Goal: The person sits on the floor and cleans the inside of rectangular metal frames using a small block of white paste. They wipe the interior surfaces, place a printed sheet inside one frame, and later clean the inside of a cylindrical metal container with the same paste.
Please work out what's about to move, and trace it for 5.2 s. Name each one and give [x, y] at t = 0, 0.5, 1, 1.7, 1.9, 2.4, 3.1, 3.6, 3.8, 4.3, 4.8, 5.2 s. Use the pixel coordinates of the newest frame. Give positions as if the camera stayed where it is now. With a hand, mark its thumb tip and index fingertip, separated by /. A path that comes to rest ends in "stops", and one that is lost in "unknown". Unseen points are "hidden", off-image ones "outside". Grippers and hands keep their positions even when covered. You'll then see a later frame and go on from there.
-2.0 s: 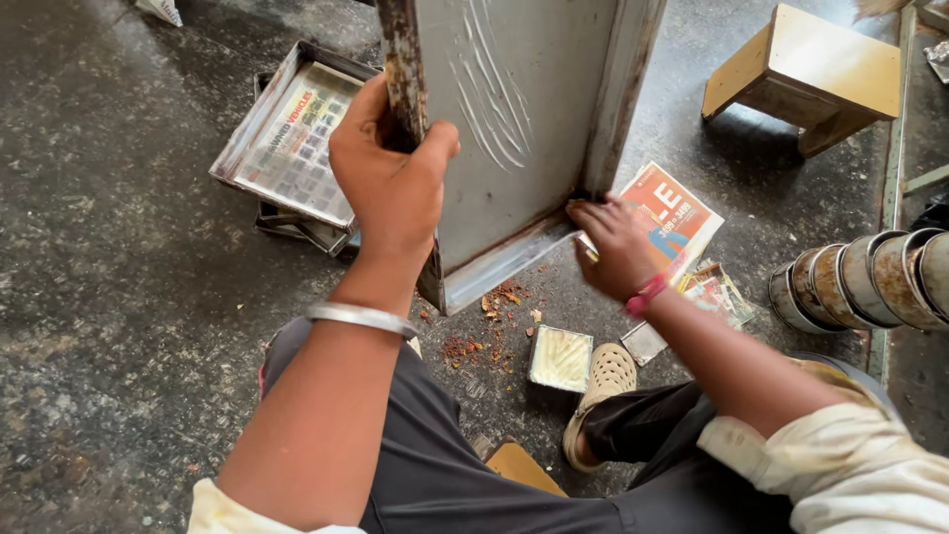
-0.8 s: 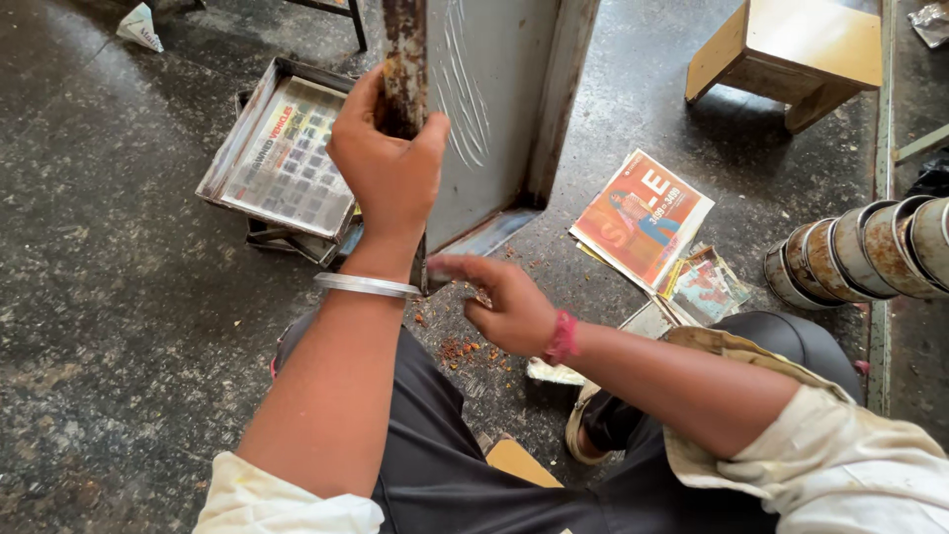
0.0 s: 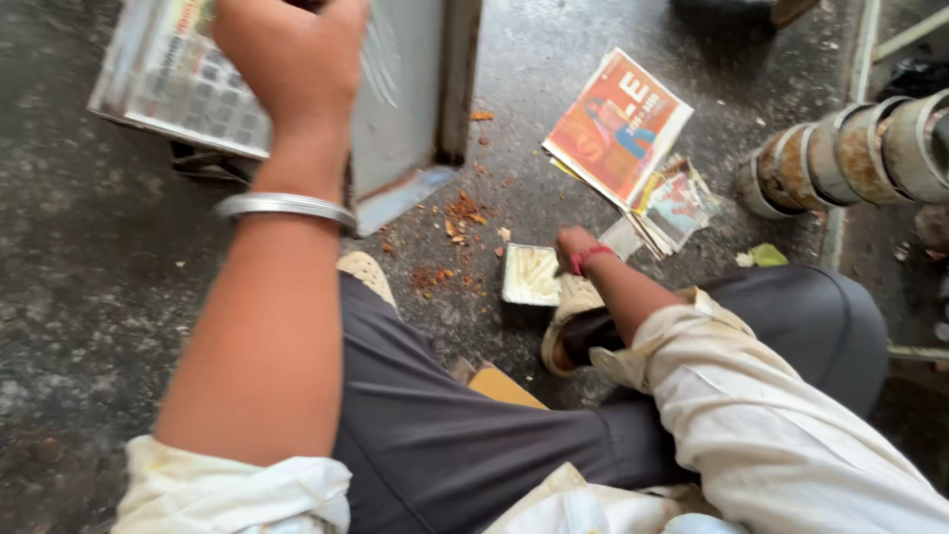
rectangular metal baking tray: [400, 67] hidden hidden [357, 149] [359, 147] [394, 120] [514, 61] [499, 124] [474, 103] [459, 82] [442, 73] [458, 73]
orange SALE newspaper sheet: [617, 128] [617, 128] [617, 128] [617, 128] [596, 98] [587, 81] outside [502, 16] [484, 13] [461, 40] [443, 62] [464, 75]
right hand: [557, 264]/[559, 255] [539, 260]/[521, 234] [518, 224]/[529, 217] [567, 170]/[588, 141] [562, 171]/[574, 146] [572, 152]/[582, 126] outside [580, 160]/[568, 143] [558, 173]/[545, 158] [568, 180]/[547, 166] [542, 233]/[518, 187] [607, 81]/[626, 49]

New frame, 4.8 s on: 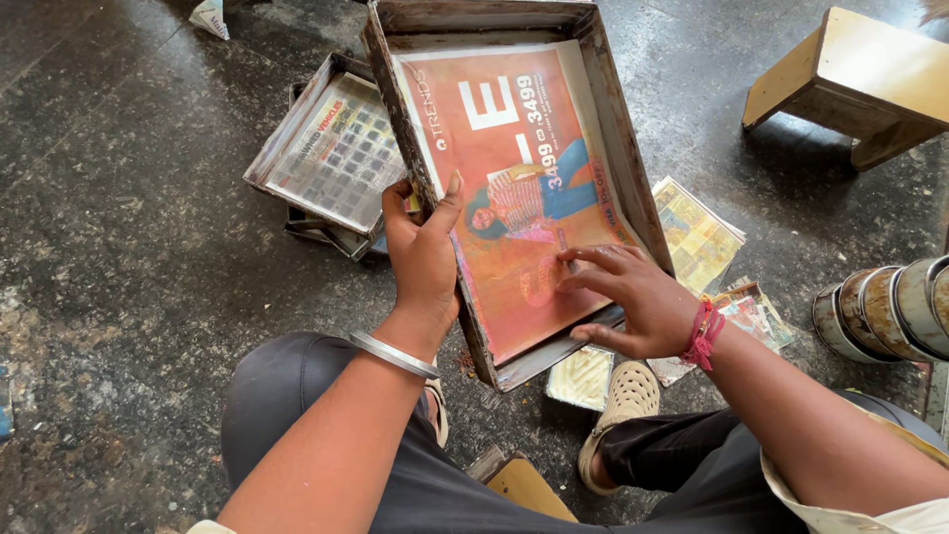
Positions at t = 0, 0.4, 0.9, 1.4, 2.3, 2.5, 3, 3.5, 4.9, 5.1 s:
rectangular metal baking tray: [516, 190] [527, 193] [544, 268] [431, 165] [350, 148] stops
orange SALE newspaper sheet: [516, 196] [530, 198] [551, 269] [430, 169] [349, 154] stops
left hand: [452, 183]/[427, 177] [457, 187]/[435, 181] [521, 189]/[475, 162] [542, 192]/[501, 154] [566, 261]/[538, 216] [551, 267]/[544, 219] [643, 375]/[626, 335] [678, 425]/[730, 511] [628, 227]/[575, 139] [637, 227]/[590, 139]
right hand: [577, 330]/[562, 287] [654, 214]/[674, 190] [625, 272]/[637, 302] [517, 295]/[535, 302] [661, 291]/[661, 276] [677, 268]/[683, 241] [647, 276]/[636, 246] [654, 266]/[642, 237] [592, 285]/[575, 242] [604, 273]/[588, 232]

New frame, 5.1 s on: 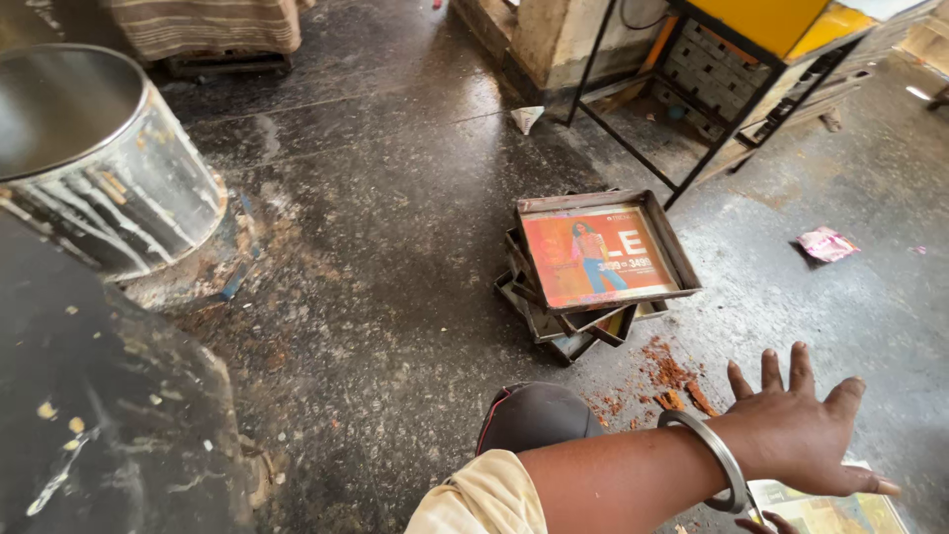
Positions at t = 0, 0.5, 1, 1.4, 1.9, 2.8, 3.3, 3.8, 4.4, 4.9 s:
left hand: [882, 493]/[850, 377] outside/[829, 465] outside/[788, 523] outside [658, 508]/[687, 468] [720, 499]/[746, 464] unknown
right hand: [783, 516]/[781, 462] outside outside outside [872, 455]/[918, 427] outside outside outside outside outside

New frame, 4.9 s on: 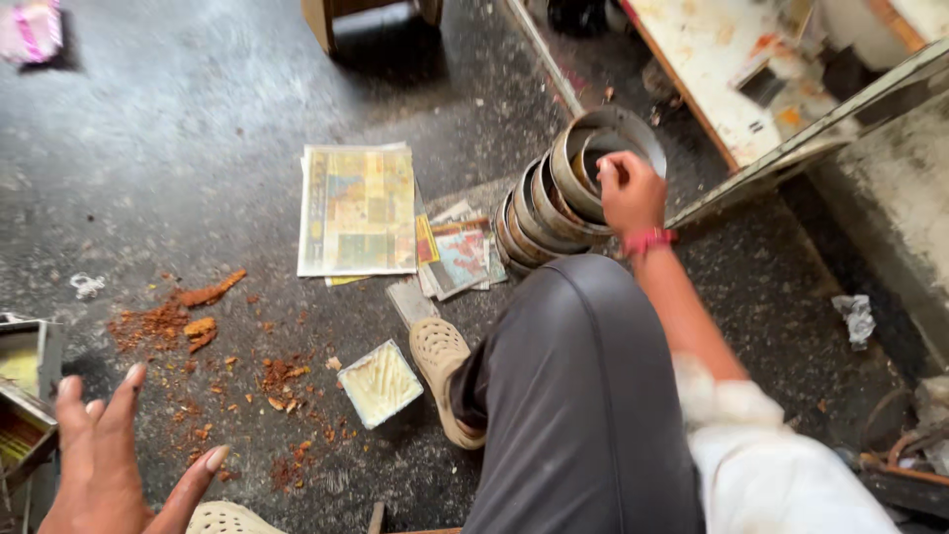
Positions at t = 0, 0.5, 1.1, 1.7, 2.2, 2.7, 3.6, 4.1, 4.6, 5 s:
round metal tin with dark bottom: [608, 160] [618, 176] [351, 280] [38, 492] [142, 302] [127, 299] [110, 299] [47, 405] outside outside
flat metal scraper: [411, 301] [411, 301] [411, 301] [411, 301] hidden hidden hidden hidden [269, 169] [88, 394]
pile of yellowish newspaper sheets: [357, 211] [357, 211] [357, 211] [357, 211] [332, 222] [223, 237] stops
left hand: [216, 450]/[126, 369] [200, 523]/[109, 417] [188, 446]/[197, 391] [147, 423]/[97, 414] [190, 400]/[144, 371] [201, 387]/[153, 357] [182, 429]/[122, 390] [187, 419]/[170, 385] [74, 464]/[50, 418] [49, 471]/outside
right hand: [607, 176]/[607, 180] [599, 203]/[602, 197] [415, 305]/[402, 299] [382, 314]/[389, 309] [325, 298]/[312, 270] [375, 297]/[384, 267] [363, 280]/[376, 248] [380, 295]/[393, 284] [265, 171]/[255, 167] [195, 326]/[140, 351]

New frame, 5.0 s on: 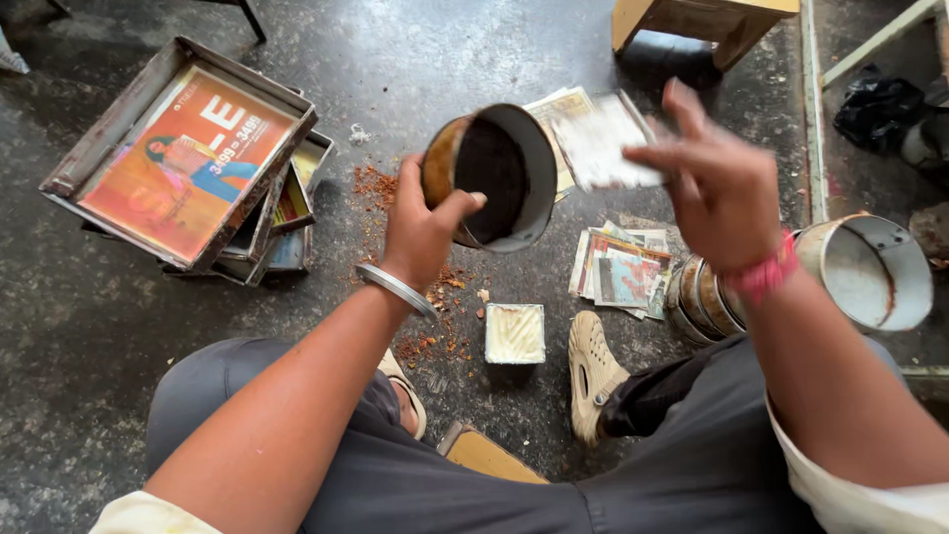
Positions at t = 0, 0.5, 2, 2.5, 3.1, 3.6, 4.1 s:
round metal tin with dark bottom: [489, 178] [520, 222] [495, 176] [487, 155] [515, 208] [483, 207] [504, 232]
flat metal scraper: [605, 142] [565, 309] [511, 275] [864, 112] [679, 167] [603, 205] [611, 213]
left hand: [474, 196]/[449, 160] [499, 221]/[482, 194] [479, 162]/[452, 155] [474, 165]/[427, 129] [494, 206]/[462, 170] [440, 210]/[428, 159] [466, 224]/[491, 183]
right hand: [663, 143]/[631, 138] [626, 199]/[616, 197] [533, 265]/[533, 258] [821, 115]/[792, 104] [694, 179]/[672, 152] [594, 201]/[586, 178] [610, 224]/[603, 187]

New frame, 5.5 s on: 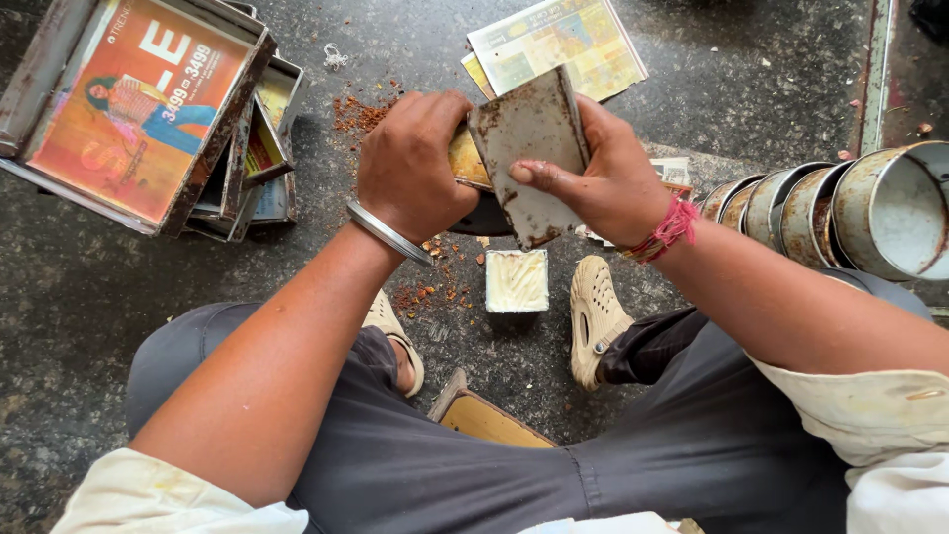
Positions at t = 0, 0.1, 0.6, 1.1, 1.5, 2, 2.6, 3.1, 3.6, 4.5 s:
round metal tin with dark bottom: [477, 175] [480, 172] [472, 178] [480, 184] [474, 198] [475, 182] [457, 161] [449, 128] [474, 155] [445, 228]
flat metal scraper: [531, 156] [552, 131] [539, 155] [587, 107] [516, 183] [547, 149] [527, 188] [584, 114] [607, 81] [474, 221]
left hand: [469, 161]/[465, 121] [463, 157]/[460, 117] [466, 151]/[451, 117] [464, 161]/[459, 123] [491, 181]/[473, 142] [477, 168]/[462, 131] [465, 150]/[443, 112] [422, 107]/[393, 72] [455, 129]/[412, 98] [477, 163]/[446, 160]
right hand: [524, 169]/[531, 111] [537, 150]/[546, 99] [533, 182]/[538, 103] [566, 126]/[588, 63] [527, 194]/[535, 128] [531, 186]/[545, 130] [537, 217]/[530, 153] [574, 129]/[590, 74] [582, 82]/[593, 39] [511, 219]/[500, 198]

